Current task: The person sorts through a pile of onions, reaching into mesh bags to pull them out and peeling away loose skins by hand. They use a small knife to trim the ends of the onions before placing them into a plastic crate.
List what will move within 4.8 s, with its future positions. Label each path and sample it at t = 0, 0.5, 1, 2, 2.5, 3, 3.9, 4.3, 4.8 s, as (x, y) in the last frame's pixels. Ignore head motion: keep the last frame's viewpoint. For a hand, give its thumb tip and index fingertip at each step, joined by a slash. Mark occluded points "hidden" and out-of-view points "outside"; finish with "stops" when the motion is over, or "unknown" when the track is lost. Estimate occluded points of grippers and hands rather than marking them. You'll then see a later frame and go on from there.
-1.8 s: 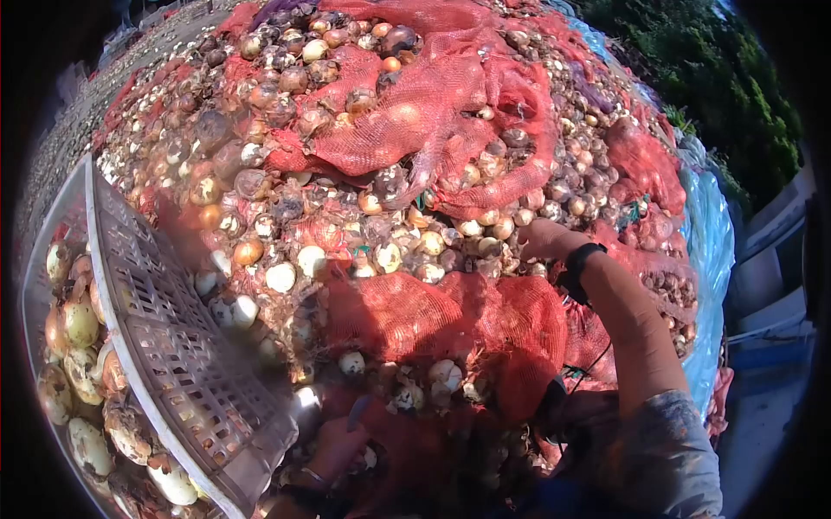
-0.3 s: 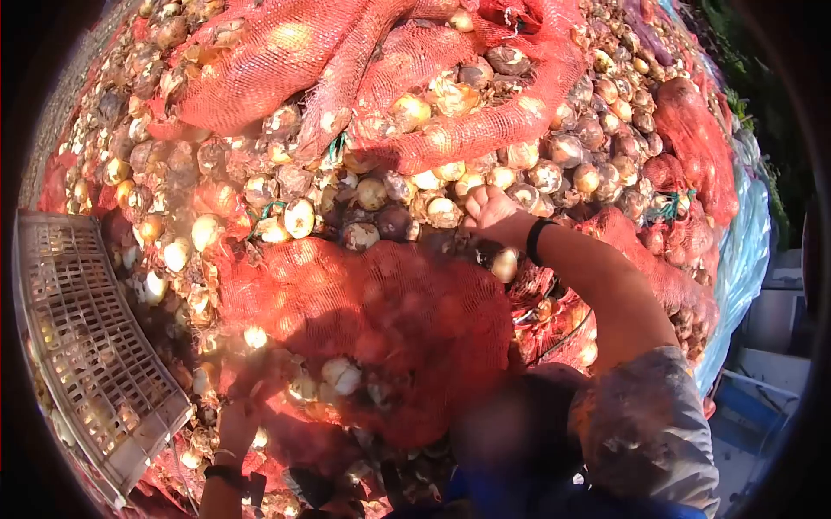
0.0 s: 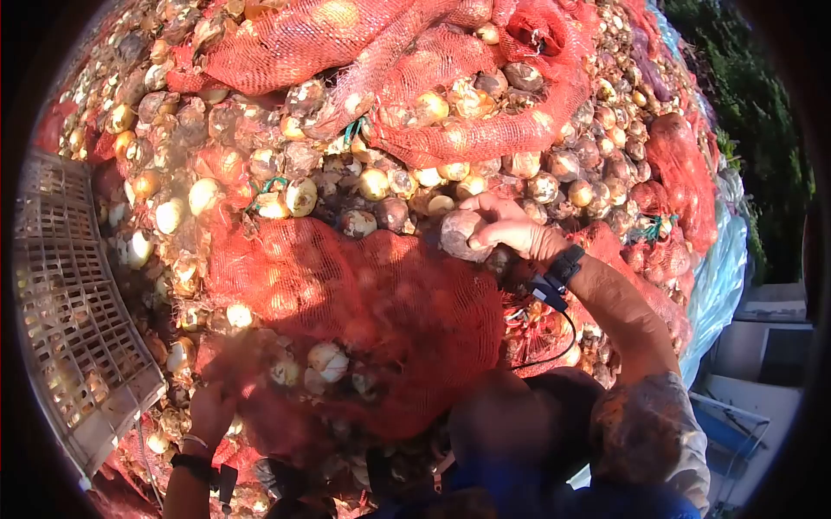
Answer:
small knife: hidden (222, 473) (238, 458) (253, 449) (261, 444) (262, 444) (263, 444) (268, 447) (262, 453)
dark purplish onion: (464, 235) (100, 240) hidden hidden hidden hidden hidden hidden hidden
left hand: (232, 398)/(230, 398) (231, 499)/(226, 489) (250, 475)/(246, 467) (276, 466)/(269, 456) (269, 465)/(262, 457) (270, 456)/(265, 443) (263, 460)/(262, 445) (269, 466)/(265, 459) (265, 470)/(262, 462)
right hand: (471, 240)/(460, 210) (84, 217)/(90, 175) (256, 32)/(267, 23) (471, 223)/(481, 196) outside (443, 218)/(444, 199) (424, 203)/(421, 194) (412, 197)/(402, 167) (445, 255)/(451, 246)

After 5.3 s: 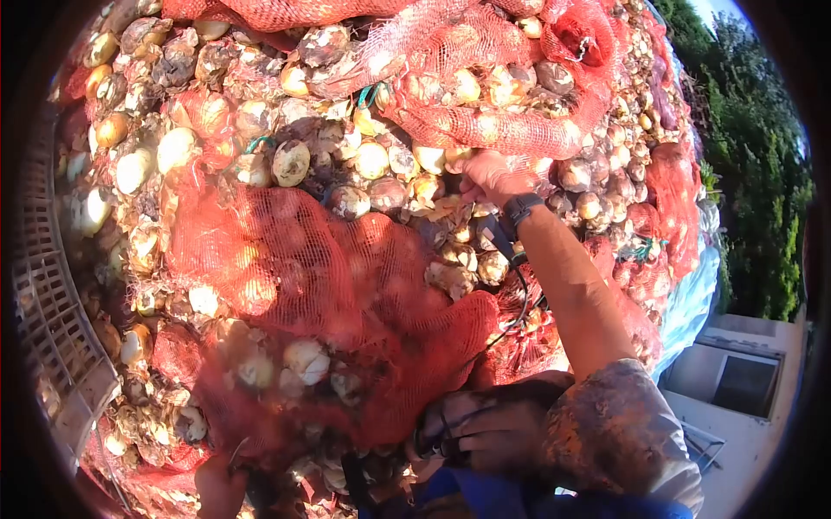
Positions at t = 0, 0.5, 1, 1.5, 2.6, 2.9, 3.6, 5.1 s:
yellow onion: (473, 171) (398, 198) hidden hidden hidden hidden hidden hidden
pale yellow onion: (458, 157) (458, 157) (447, 155) (438, 153) hidden hidden hidden hidden
left hand: (239, 472)/(235, 464) (241, 481)/(240, 471) (251, 485)/(245, 475) (234, 460)/(233, 469) (250, 480)/(245, 471) (251, 481)/(245, 471) (253, 469)/(247, 454) (265, 458)/(252, 453)
right hand: (444, 165)/(458, 173) (409, 202)/(396, 188) unknown

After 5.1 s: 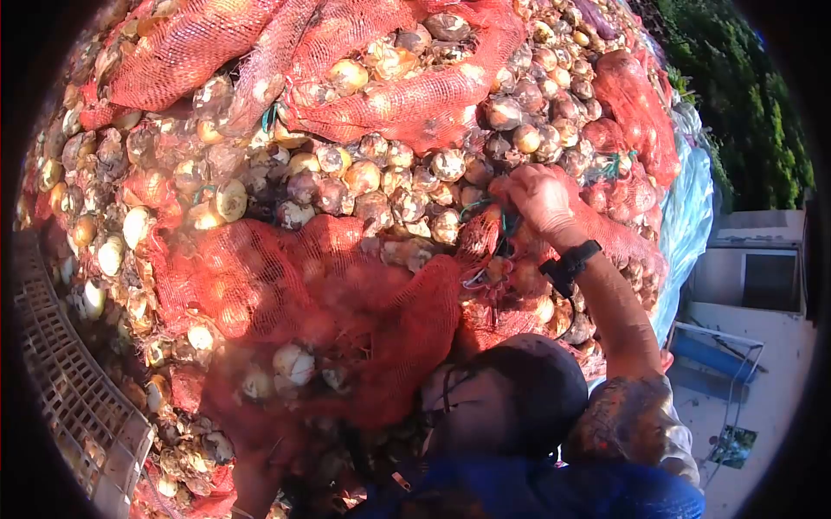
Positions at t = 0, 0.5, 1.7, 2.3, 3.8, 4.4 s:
mottled peeling onion: (504, 113) (500, 109) (376, 221) (339, 262) stops
large pale onion with loose skin: (390, 61) (390, 61) (390, 61) (416, 90) hidden hidden
left hand: (285, 461)/(275, 459) (279, 467)/(273, 458) (272, 475)/(266, 463) (268, 469)/(263, 454) unknown
right hand: (515, 188)/(516, 178) (483, 129)/(505, 102) (387, 173)/(345, 200) (403, 118)/(406, 94) unknown

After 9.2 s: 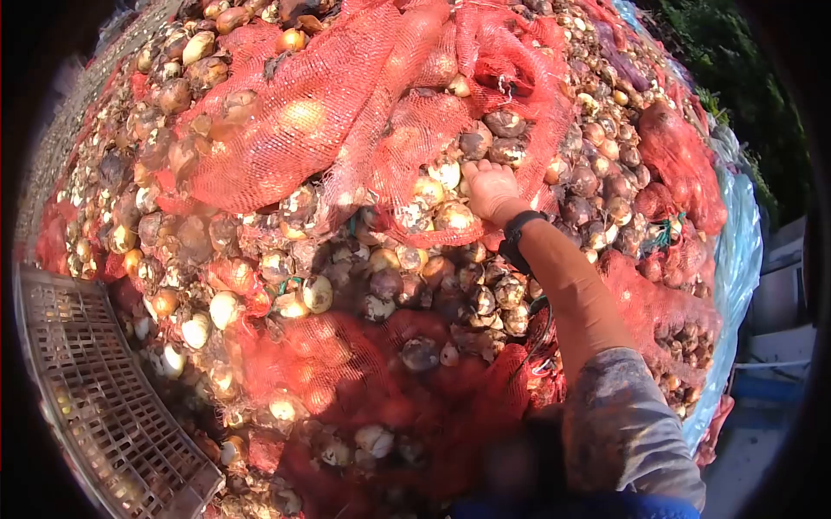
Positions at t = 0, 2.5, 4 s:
left hand: outside/(346, 517) (332, 505)/(330, 500) outside
right hand: (472, 199)/(470, 174) (467, 161)/(461, 137) (444, 189)/(437, 156)

